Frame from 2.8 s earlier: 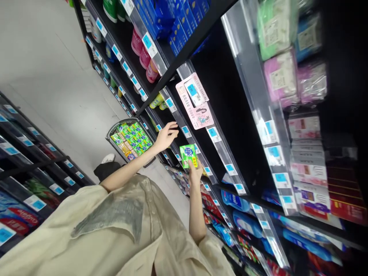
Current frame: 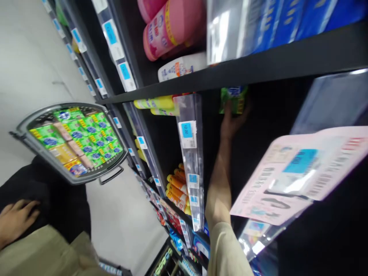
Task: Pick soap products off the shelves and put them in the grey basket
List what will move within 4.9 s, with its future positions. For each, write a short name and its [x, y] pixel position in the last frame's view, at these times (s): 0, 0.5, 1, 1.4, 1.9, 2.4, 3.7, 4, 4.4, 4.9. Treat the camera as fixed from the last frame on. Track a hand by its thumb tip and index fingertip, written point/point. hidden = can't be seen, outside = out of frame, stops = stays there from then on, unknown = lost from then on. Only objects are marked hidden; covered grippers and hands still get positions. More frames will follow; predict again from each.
green soap pack: [46, 137] [46, 137] [46, 137] [46, 137] [55, 135] [54, 136] outside outside hidden hidden
right hand: [231, 103]/[250, 97] [208, 176]/[212, 168] [99, 204]/[96, 205] [86, 204]/[86, 204] [77, 205]/[77, 206] [72, 210]/[72, 210] outside/[129, 262] outside/[163, 257] unknown

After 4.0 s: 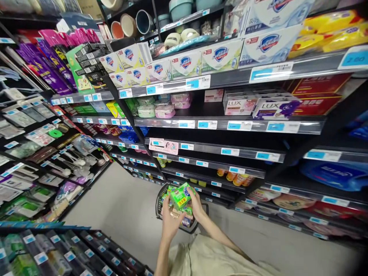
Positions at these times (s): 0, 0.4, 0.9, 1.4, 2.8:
green soap pack: [181, 196] [170, 201] [177, 201] [186, 195] [180, 207]
left hand: [183, 211]/[170, 195] [171, 208]/[161, 202] [178, 212]/[170, 200] [181, 210]/[173, 198] [176, 203]/[171, 194]
right hand: [187, 189]/[185, 186] [175, 209]/[174, 190] [180, 193]/[176, 189] [187, 182]/[178, 187] unknown

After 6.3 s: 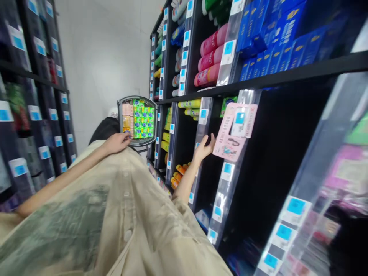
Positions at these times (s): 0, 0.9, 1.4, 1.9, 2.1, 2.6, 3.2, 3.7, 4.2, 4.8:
green soap pack: [137, 133] [137, 133] [137, 133] [137, 133] [137, 133] [136, 134] [136, 140] [146, 120] [126, 111] [120, 108]
left hand: [130, 140]/[131, 138] [94, 143]/[96, 143] [87, 145]/[88, 141] [83, 143]/[84, 139] [83, 142]/[84, 139] [85, 146]/[85, 142] [111, 135]/[109, 134] [128, 113]/[131, 113] [115, 112]/[125, 100] [107, 107]/[122, 98]
right hand: [204, 139]/[205, 136] [131, 141]/[134, 141] [135, 135]/[140, 138] [136, 134]/[137, 136] [131, 135]/[138, 139] [132, 135]/[139, 135] [140, 140]/[135, 142] [150, 125]/[143, 122] [121, 122]/[136, 103] [112, 118]/[136, 104]

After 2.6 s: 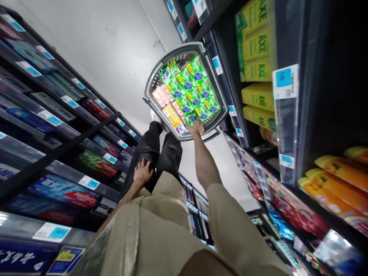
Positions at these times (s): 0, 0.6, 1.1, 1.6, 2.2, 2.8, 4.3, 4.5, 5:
green soap pack: [192, 119] [194, 173] [175, 244] hidden hidden hidden hidden hidden hidden
left hand: [152, 169]/[150, 162] [156, 175]/[154, 170] [99, 270]/[137, 180] unknown
right hand: [187, 125]/[197, 119] [200, 174]/[192, 176] unknown

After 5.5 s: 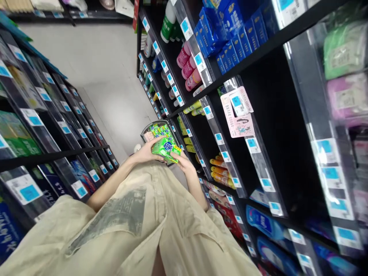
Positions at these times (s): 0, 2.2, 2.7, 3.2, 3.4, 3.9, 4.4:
green soap pack: [167, 150] [218, 96] stops
left hand: [165, 160]/[166, 137] [142, 151]/[142, 149] [142, 156]/[142, 156] [141, 155]/[140, 155] [138, 161]/[139, 162] [136, 165]/[136, 166] [137, 165]/[136, 166]
right hand: [170, 153]/[168, 149] [215, 115]/[221, 111] [193, 170]/[194, 176] [168, 160]/[170, 160] [165, 157]/[169, 155] [167, 150]/[173, 148] [168, 148]/[172, 148]

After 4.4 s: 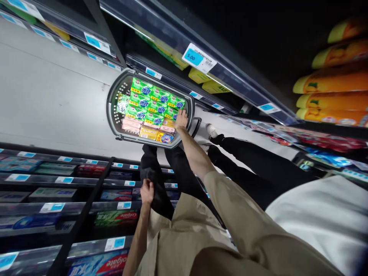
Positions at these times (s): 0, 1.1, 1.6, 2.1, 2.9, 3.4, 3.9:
green soap pack: [172, 113] hidden hidden hidden hidden hidden outside

